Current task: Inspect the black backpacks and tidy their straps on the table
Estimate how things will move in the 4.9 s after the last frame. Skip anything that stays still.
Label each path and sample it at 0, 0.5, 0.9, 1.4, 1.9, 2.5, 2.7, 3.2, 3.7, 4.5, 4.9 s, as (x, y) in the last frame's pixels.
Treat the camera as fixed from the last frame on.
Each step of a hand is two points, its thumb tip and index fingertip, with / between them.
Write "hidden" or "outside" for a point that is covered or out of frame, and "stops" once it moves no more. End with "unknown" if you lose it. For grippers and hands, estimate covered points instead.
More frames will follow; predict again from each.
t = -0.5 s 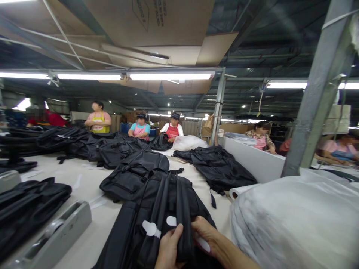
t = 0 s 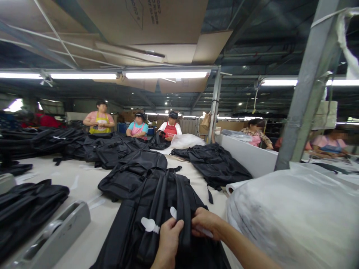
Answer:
white paper strap tie: (175, 215) (175, 214) (174, 213) (173, 215) (173, 216) (175, 215) (176, 214) (175, 221) (177, 220) (181, 219) (183, 217)
left hand: (184, 218)/(185, 221) (181, 220)/(183, 215) (178, 220)/(180, 215) (174, 219)/(175, 212) (173, 221)/(173, 210) (174, 224)/(178, 217) (174, 225)/(179, 216) (174, 223)/(177, 224) (175, 223)/(177, 221) (184, 227)/(185, 226) (185, 227)/(185, 224)
right hand: (191, 229)/(189, 223) (186, 219)/(185, 215) (178, 214)/(178, 219) (177, 217)/(177, 211) (176, 217)/(175, 208) (179, 216)/(174, 206) (178, 214)/(170, 207) (173, 216)/(174, 218) (170, 215)/(173, 214) (183, 206)/(180, 209) (191, 229)/(191, 220)

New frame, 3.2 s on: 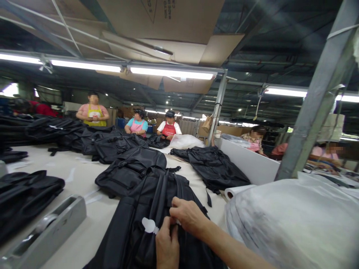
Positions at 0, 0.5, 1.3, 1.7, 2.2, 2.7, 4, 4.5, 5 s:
black backpack with tied straps: (157, 220) (157, 221) (160, 220) (162, 221) (161, 220) (160, 224) (166, 226) (166, 226) (162, 235)
white paper strap tie: (177, 222) (179, 222) (182, 221) (183, 219) (181, 219) (184, 221) (187, 224) stops
left hand: (175, 225)/(178, 225) (177, 224)/(178, 222) (185, 229)/(186, 228) (187, 229)/(186, 226) (185, 226)/(184, 225) (181, 213)/(183, 226) (149, 214)/(154, 231) (151, 221)/(151, 225) (158, 231)/(157, 234)
right hand: (174, 217)/(175, 219) (171, 215)/(174, 215) (184, 207)/(181, 210) (192, 231)/(191, 222) (187, 227)/(188, 225) (188, 224)/(189, 223) (158, 200)/(157, 207) (160, 203)/(157, 205) (176, 220)/(171, 211)

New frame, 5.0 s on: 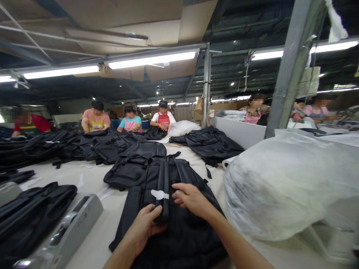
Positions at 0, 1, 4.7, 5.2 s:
black backpack with front buckles: (134, 163) (134, 163) (134, 166) (148, 182)
left hand: (163, 206)/(163, 209) (167, 217)/(166, 220) unknown
right hand: (177, 194)/(172, 189) (193, 219)/(190, 200) (150, 177)/(151, 176) (189, 199)/(183, 195)

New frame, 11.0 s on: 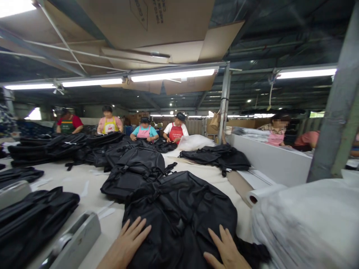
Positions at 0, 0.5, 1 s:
black backpack with front buckles: (182, 223) (180, 248) (176, 255)
right hand: (210, 252)/(210, 230) (213, 218)/(207, 219) outside/(187, 258)

